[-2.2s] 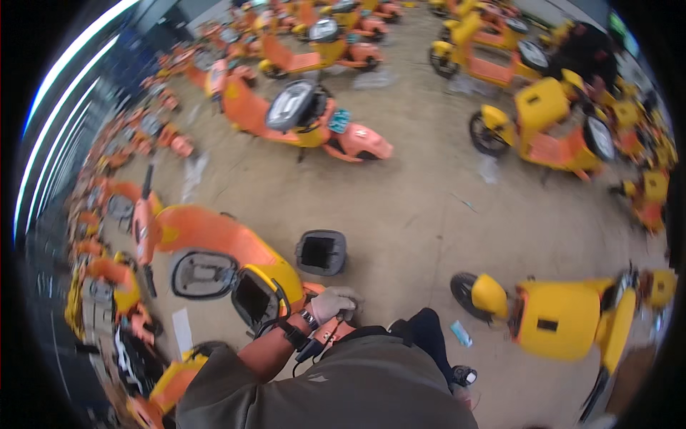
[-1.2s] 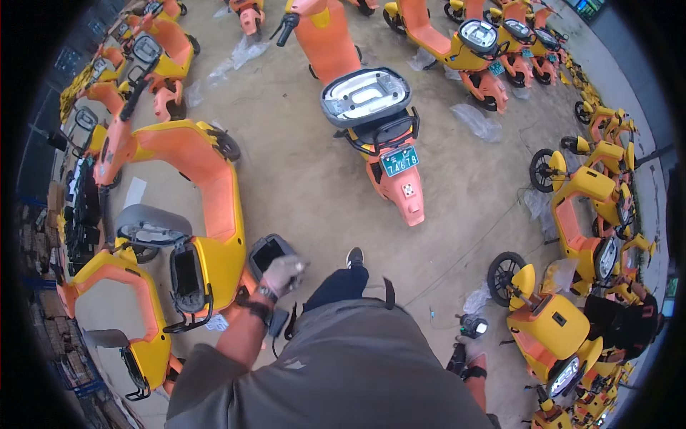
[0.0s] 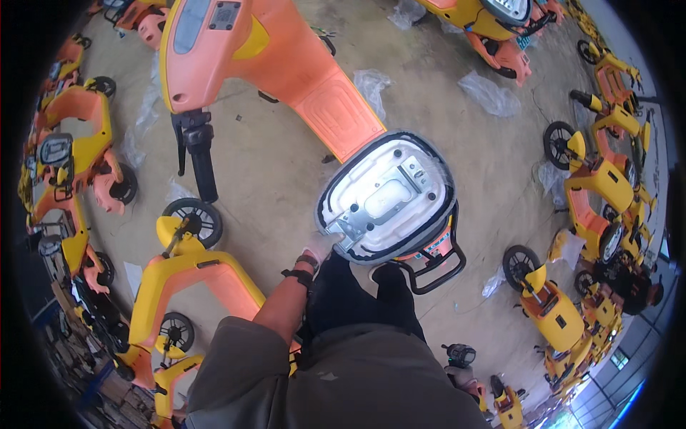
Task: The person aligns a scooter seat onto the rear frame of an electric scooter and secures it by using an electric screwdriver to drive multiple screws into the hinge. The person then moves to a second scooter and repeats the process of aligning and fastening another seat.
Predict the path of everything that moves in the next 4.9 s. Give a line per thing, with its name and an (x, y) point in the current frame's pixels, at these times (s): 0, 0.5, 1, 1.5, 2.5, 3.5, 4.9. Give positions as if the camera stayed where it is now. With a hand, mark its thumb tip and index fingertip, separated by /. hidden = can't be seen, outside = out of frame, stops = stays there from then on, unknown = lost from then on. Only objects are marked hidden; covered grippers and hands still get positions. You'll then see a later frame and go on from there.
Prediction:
grey scooter seat with white underside and metal hinge: (386, 197) (377, 180) (375, 285) (406, 303) (472, 301) (480, 316) (402, 262)
cordless electric screwdriver: (460, 358) (460, 343) (499, 255) (506, 269) (519, 295) (509, 331) (492, 291)
left hand: (342, 234)/(337, 243) (310, 224)/(311, 230) (351, 303)/(352, 311) (379, 335)/(372, 332) (386, 314)/(394, 294) (387, 308)/(378, 288) (292, 284)/(300, 277)
right hand: (446, 370)/(449, 364) (448, 349)/(451, 343) (491, 273)/(486, 258) (477, 260)/(449, 244) (498, 307)/(504, 278) (486, 335)/(498, 316) (459, 301)/(480, 263)

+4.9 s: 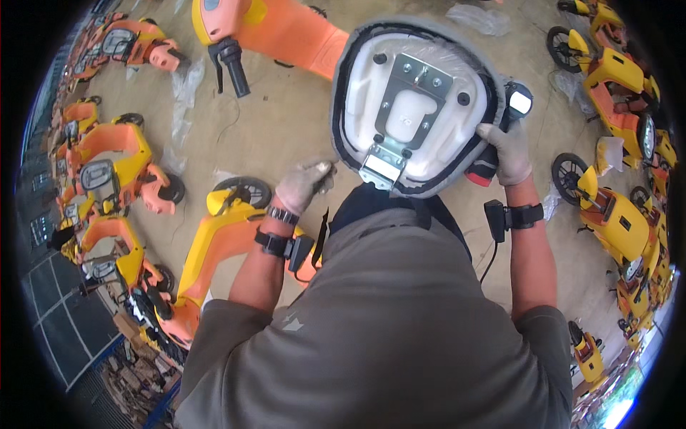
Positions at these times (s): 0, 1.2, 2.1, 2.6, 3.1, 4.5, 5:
grey scooter seat with white underside and metal hinge: (415, 107) (404, 108) (405, 107) (405, 108) (401, 108) (407, 106) (407, 108)
left hand: (327, 168)/(335, 166) (374, 190)/(376, 182) (384, 197)/(384, 189) (378, 194)/(380, 189) (379, 199)/(385, 183) (352, 187)/(357, 184) (357, 184)/(360, 177)
right hand: (482, 127)/(487, 94) (473, 134)/(478, 93) (472, 135)/(476, 98) (471, 137)/(476, 98) (468, 136)/(472, 95) (475, 138)/(478, 99) (472, 138)/(480, 100)

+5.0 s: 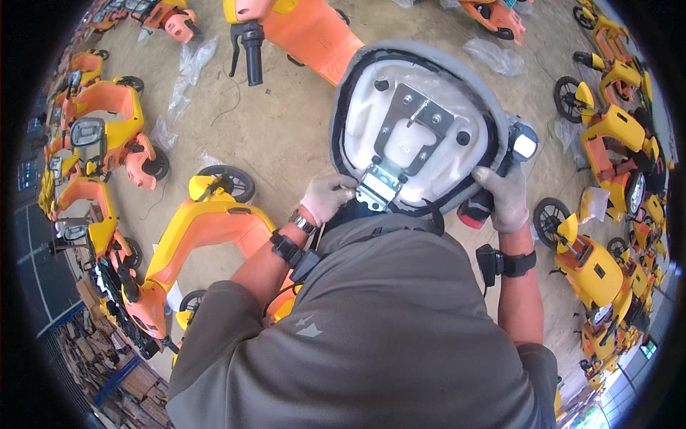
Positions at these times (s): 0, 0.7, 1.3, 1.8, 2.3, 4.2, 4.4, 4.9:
grey scooter seat with white underside and metal hinge: (417, 129) (410, 131) (374, 133) (359, 124) (343, 127) (343, 50) (336, 52) (334, 50)
cordless electric screwdriver: (517, 150) (512, 146) (467, 140) (445, 131) (447, 127) (358, 102) (359, 96) (358, 94)
left hand: (350, 195)/(354, 188) (354, 206)/(358, 197) (318, 107)/(309, 73) (328, 88)/(332, 68) (287, 100)/(302, 83) (297, 44)/(293, 34) (293, 44)/(289, 35) (288, 39)/(285, 34)
right hand: (478, 171)/(490, 135) (475, 172)/(485, 131) (429, 157)/(453, 120) (404, 149)/(425, 131) (430, 134)/(430, 133) (356, 129)/(381, 108) (355, 121)/(377, 104) (353, 121)/(375, 106)

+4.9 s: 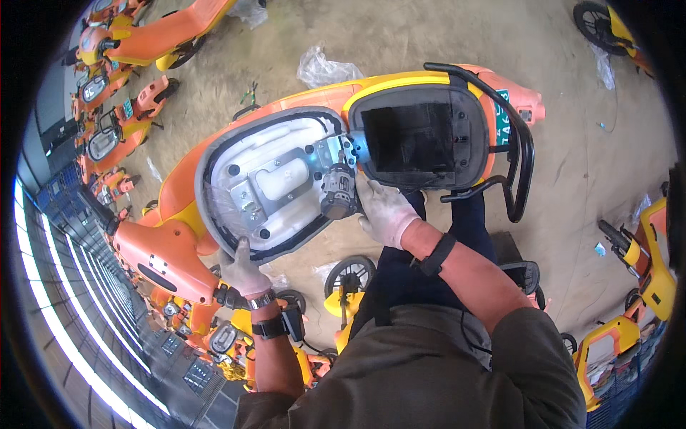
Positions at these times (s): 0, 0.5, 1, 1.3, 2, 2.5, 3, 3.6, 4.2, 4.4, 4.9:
grey scooter seat with white underside and metal hinge: (273, 182) (272, 186) (272, 183) (272, 183) (273, 185) (273, 186) (279, 188) (280, 188) (252, 189) (250, 190) (245, 192)
cordless electric screwdriver: (339, 191) (340, 193) (340, 196) (341, 195) (337, 185) (334, 183) (342, 178) (392, 159) (381, 123) (376, 120) (379, 117)
left hand: (242, 240)/(235, 234) (239, 244)/(232, 235) (237, 243)/(232, 236) (237, 243)/(232, 236) (248, 249)/(237, 239) (249, 249)/(241, 241) (264, 252)/(247, 243) (289, 237)/(262, 231) (284, 225)/(255, 218) (283, 224)/(255, 219) (281, 219)/(253, 219)
right hand: (365, 219)/(364, 175) (366, 222)/(363, 177) (370, 218)/(364, 182) (372, 218)/(365, 181) (362, 211)/(362, 171) (364, 204)/(361, 171) (365, 202)/(371, 171) (402, 184)/(404, 154) (383, 144)/(389, 139) (382, 141)/(390, 136) (396, 137)/(393, 128)

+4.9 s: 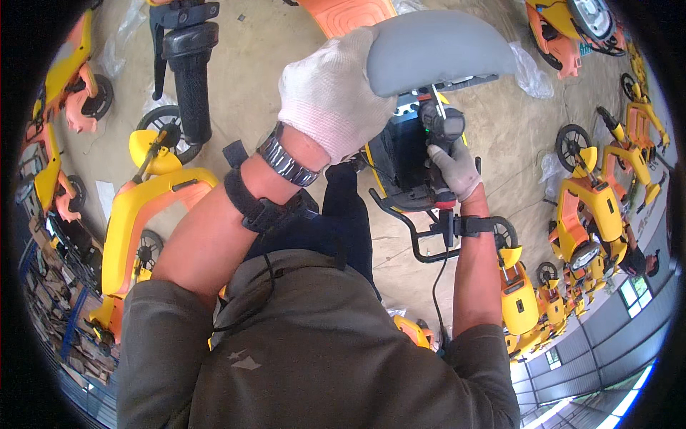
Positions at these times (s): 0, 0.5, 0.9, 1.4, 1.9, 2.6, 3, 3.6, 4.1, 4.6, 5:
grey scooter seat with white underside and metal hinge: (439, 54) (433, 63) (436, 61) (434, 67) (408, 71) (380, 66) (382, 69) (392, 66) (401, 74) (388, 65) (371, 47)
cordless electric screwdriver: (442, 131) (443, 125) (434, 121) (407, 138) (365, 131) (369, 137) (370, 132) (365, 129) (364, 125) (361, 154) (334, 152)
left hand: (391, 90)/(372, 41) (387, 101)/(370, 56) (387, 98)/(372, 53) (388, 108)/(371, 55) (352, 107)/(332, 55) (318, 99)/(297, 50) (321, 113)/(306, 59) (326, 103)/(327, 63) (337, 123)/(337, 82) (319, 98)/(319, 47) (306, 86)/(314, 29)
right hand: (431, 149)/(430, 140) (432, 142)/(435, 139) (435, 145)/(437, 132) (402, 163)/(422, 133) (377, 159)/(391, 136) (370, 165)/(393, 143) (365, 158)/(387, 145) (361, 158)/(381, 142) (369, 159)/(380, 140) (354, 179)/(377, 164) (328, 181)/(348, 155)

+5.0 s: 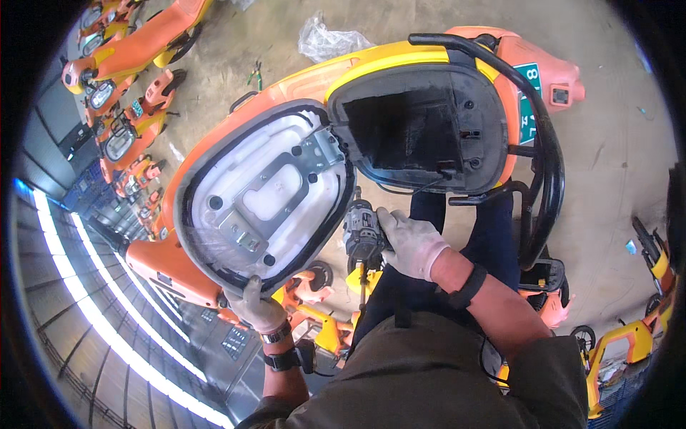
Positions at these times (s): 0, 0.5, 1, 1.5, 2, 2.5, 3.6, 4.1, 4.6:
grey scooter seat with white underside and metal hinge: (265, 195) (263, 202) (262, 201) (260, 199) (263, 202) (266, 206) (269, 206) (272, 210) (284, 210)
cordless electric screwdriver: (364, 232) (345, 213) (340, 198) (358, 200) (365, 210) (338, 208) (345, 207) (339, 199) (340, 199)
left hand: (253, 283)/(235, 261) (276, 294)/(248, 276) (277, 296)/(246, 277) (271, 293)/(246, 278) (276, 295)/(245, 278) (288, 297)/(255, 285) (299, 295)/(264, 287) (303, 289)/(262, 282) (312, 281)/(271, 278)
right hand: (389, 251)/(386, 211) (382, 224)/(369, 193) (377, 203)/(364, 177) (383, 220)/(379, 179) (388, 228)/(384, 187) (373, 218)/(360, 188) (378, 217)/(366, 185) (380, 207)/(367, 180) (375, 199)/(364, 175)

